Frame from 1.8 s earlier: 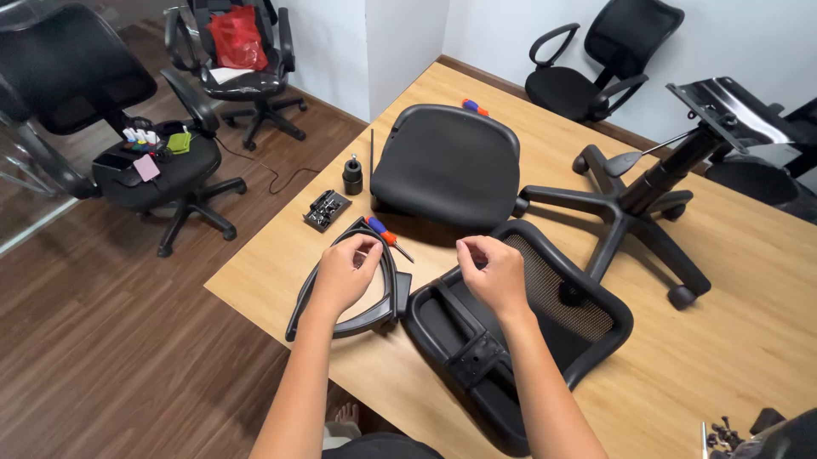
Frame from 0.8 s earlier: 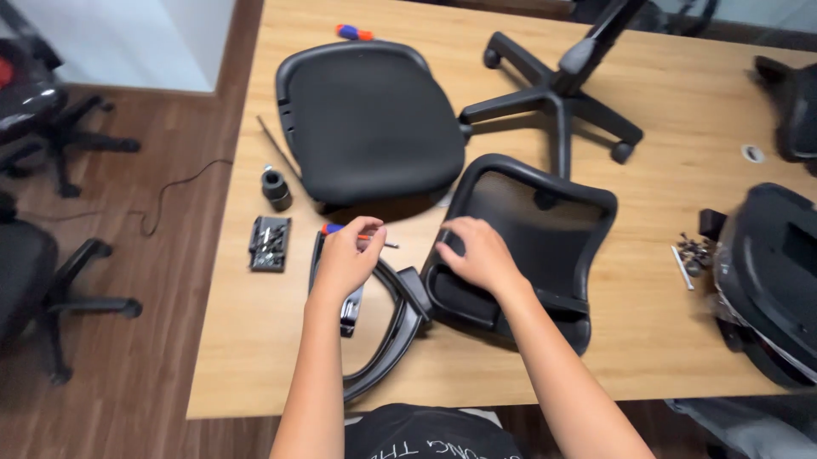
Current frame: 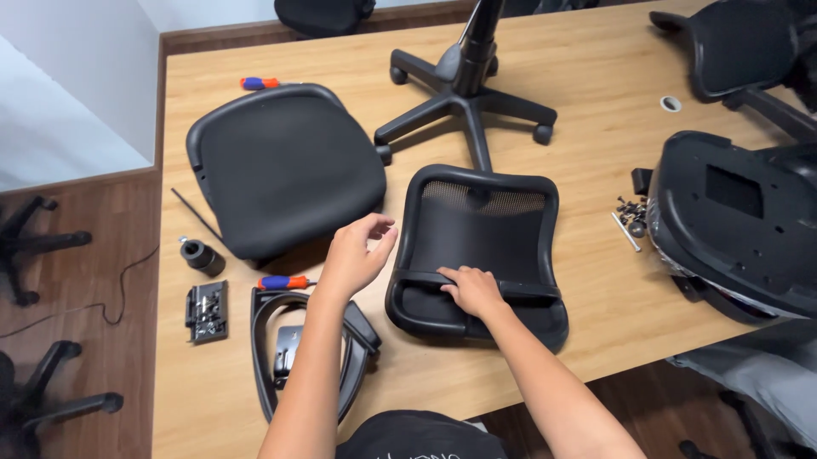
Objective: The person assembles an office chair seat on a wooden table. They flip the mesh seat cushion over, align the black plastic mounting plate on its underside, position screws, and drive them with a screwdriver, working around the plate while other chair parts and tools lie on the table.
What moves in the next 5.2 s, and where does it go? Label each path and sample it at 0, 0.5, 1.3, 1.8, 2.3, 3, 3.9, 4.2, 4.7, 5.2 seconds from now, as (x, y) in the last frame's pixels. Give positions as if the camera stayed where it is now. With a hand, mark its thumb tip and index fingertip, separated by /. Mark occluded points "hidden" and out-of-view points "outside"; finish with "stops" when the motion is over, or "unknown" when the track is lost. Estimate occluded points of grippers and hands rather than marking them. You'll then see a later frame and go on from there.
black seat cushion with plywood underside: (291, 172) (291, 172) (291, 172) (276, 182) (270, 164) (295, 122) (367, 126) (387, 163) (402, 184) (405, 191)
left hand: (394, 229)/(391, 222) (393, 220)/(389, 214) (221, 257)/(207, 257) (247, 241)/(229, 277) (243, 198)/(228, 218) (304, 132)/(265, 136) (404, 194)/(355, 161) (434, 237)/(386, 204) (445, 264)/(403, 200) (427, 247)/(396, 204)
right hand: (442, 287)/(440, 270) (452, 255)/(450, 245) (299, 232)/(324, 189) (288, 263)/(270, 216) (292, 229)/(272, 172) (321, 185)/(330, 141) (335, 157)/(354, 98) (359, 166)/(389, 96) (414, 189)/(432, 113) (395, 204)/(424, 128)

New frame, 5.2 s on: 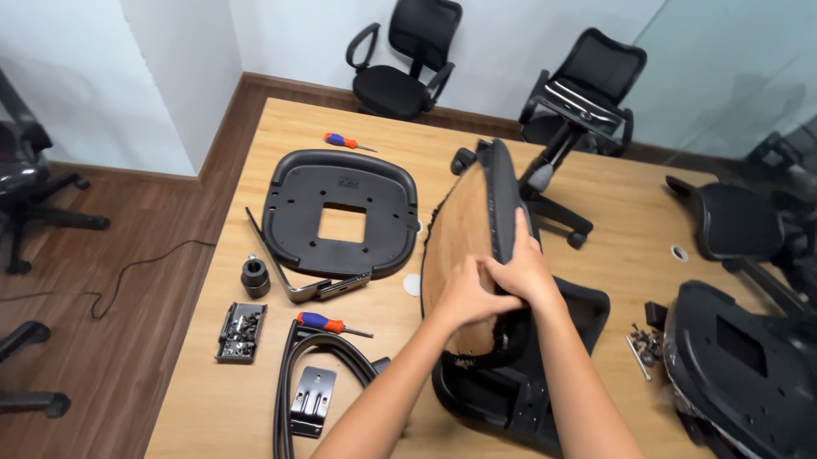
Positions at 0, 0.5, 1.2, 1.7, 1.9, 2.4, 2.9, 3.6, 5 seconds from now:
black seat cushion with plywood underside: (475, 252) (479, 239) (495, 226) (496, 219) (496, 222) (494, 228) (495, 235) (495, 237) (467, 256)
wheeled chair base with gas column: (530, 189) (530, 189) (530, 187) (528, 175) (528, 172) (528, 173) (533, 167) stops
left hand: (521, 307)/(484, 262) (529, 255)/(483, 193) (526, 221)/(507, 189) (523, 212)/(506, 180) (521, 213)/(503, 181) (522, 220)/(503, 187) (522, 230)/(507, 197) (526, 232)/(512, 199) (422, 291)/(405, 287)
right hand: (484, 262)/(526, 206) (513, 244)/(511, 213) (527, 176)/(565, 156) (531, 171)/(551, 147) (532, 168)/(552, 144) (522, 179)/(545, 160) (508, 272)/(520, 251) (530, 245)/(529, 230) (463, 226)/(476, 158)

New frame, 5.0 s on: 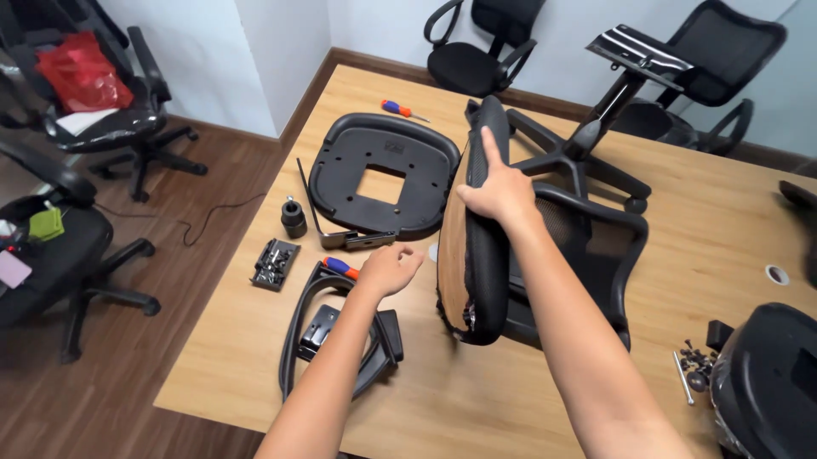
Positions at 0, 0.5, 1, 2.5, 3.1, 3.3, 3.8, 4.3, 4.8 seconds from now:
black seat cushion with plywood underside: (475, 229) (470, 278) (457, 297) (472, 322) (465, 342) stops
black mesh backrest: (568, 265) (568, 265) (568, 265) (568, 265) (568, 265) (568, 265) (568, 265) (568, 265) (600, 248)
stacked black loop armrests: (334, 334) (355, 337) (346, 334) (296, 340) (289, 334) (287, 333) (285, 332) (296, 330) (306, 322)
left hand: (420, 257)/(409, 252) (406, 321)/(392, 289) (406, 358)/(402, 307) (376, 349)/(368, 323) (369, 351)/(369, 329) (366, 355)/(366, 330) (363, 350)/(361, 339) (397, 362)/(371, 337) (408, 356)/(374, 329)
right hand: (463, 193)/(490, 124) (438, 246)/(451, 178) (422, 249)/(439, 185) (526, 287)/(555, 234) (542, 327)/(569, 291) (539, 318)/(565, 287) (551, 297)/(546, 295) (551, 305)/(581, 287) (557, 287)/(581, 271)

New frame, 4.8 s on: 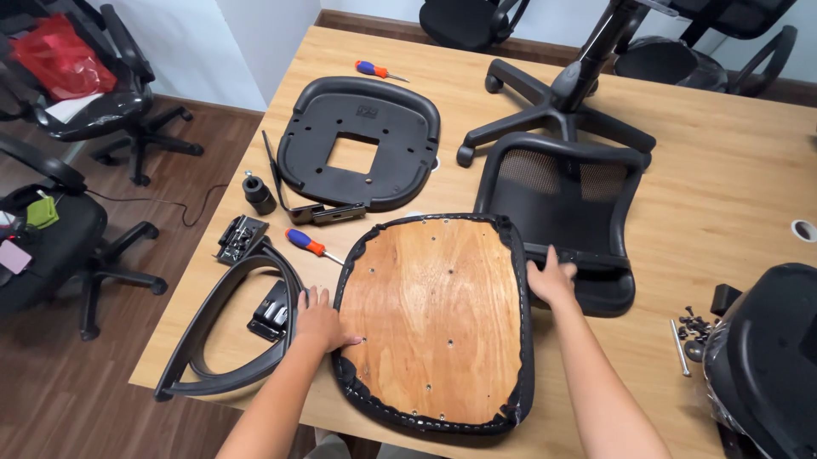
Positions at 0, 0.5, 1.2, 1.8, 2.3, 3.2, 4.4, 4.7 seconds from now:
black plastic mounting plate with square hole: (357, 144) (357, 144) (357, 144) (362, 155) (373, 157) (380, 194) (487, 346) (467, 323)
left hand: (361, 342)/(330, 316) (342, 327)/(331, 313) (324, 246)/(323, 236) (322, 208)/(319, 202) (325, 206)/(320, 200) (272, 169)/(250, 165) (376, 348)/(354, 335) (359, 334)/(338, 316)
right hand: (528, 263)/(556, 245) (422, 236)/(430, 212) (361, 211)/(368, 196) (400, 209)/(421, 216) (409, 197)/(409, 197) (460, 237)/(456, 225) (596, 303)/(595, 300) (579, 293)/(581, 292)

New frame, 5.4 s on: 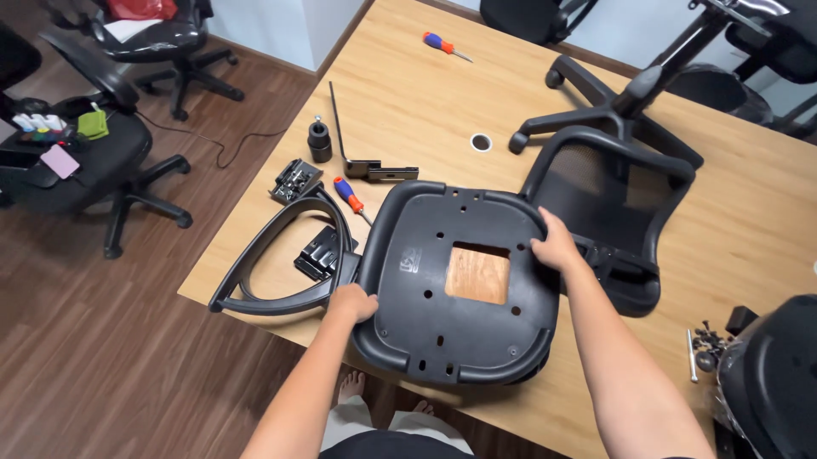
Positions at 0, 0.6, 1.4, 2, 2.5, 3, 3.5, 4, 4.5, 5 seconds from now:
black plastic mounting plate with square hole: (460, 280) (463, 274) (471, 279) (476, 308) (486, 304) (475, 288) (460, 282) (457, 279) stops
left hand: (377, 296)/(358, 300) (382, 306)/(359, 304) (393, 241)/(388, 219) (407, 245)/(407, 233) (412, 230)/(393, 208) (364, 261)/(344, 258) (393, 280)/(365, 285) (406, 298)/(370, 302) (387, 294)/(355, 287) (385, 289)/(361, 284)
right hand: (533, 240)/(542, 207) (544, 248)/(550, 214) (505, 214)/(512, 173) (462, 235)/(454, 206) (493, 222)/(493, 197) (538, 238)/(559, 235) (533, 255)/(557, 255) (530, 254)/(552, 254) (523, 257)/(547, 248) (524, 257)/(538, 253)

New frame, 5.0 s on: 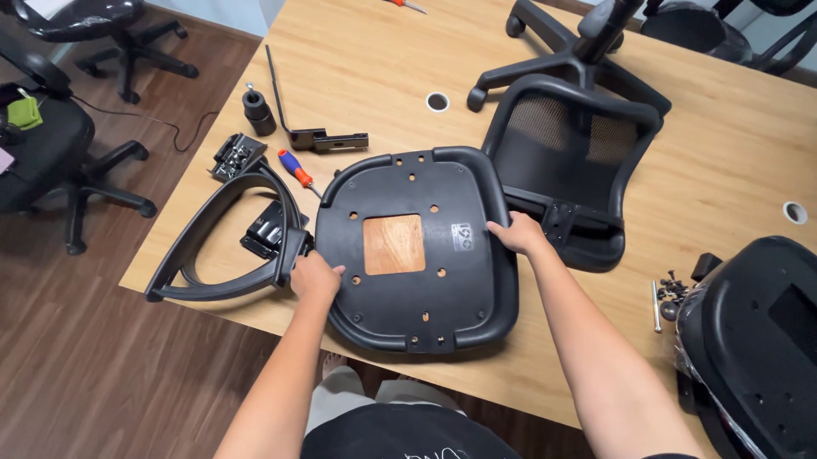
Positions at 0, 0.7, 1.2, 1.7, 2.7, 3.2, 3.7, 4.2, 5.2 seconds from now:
black plastic mounting plate with square hole: (415, 249) (411, 247) (410, 248) (411, 249) (428, 239) (408, 246) (407, 245) (408, 247) (411, 252)
left hand: (343, 267)/(319, 263) (347, 272)/(316, 273) (344, 274)/(310, 273) (346, 275)/(307, 268) (331, 254)/(324, 246) (337, 285)/(310, 261) (335, 286)/(314, 266) (336, 292)/(307, 258) (332, 286)/(310, 272)
right hand: (487, 224)/(504, 220) (485, 222)/(507, 211) (484, 228)/(504, 218) (487, 227)/(507, 216) (507, 210)/(522, 198) (486, 227)/(503, 207) (483, 231)/(497, 203) (483, 233)/(500, 202) (482, 231)/(504, 211)

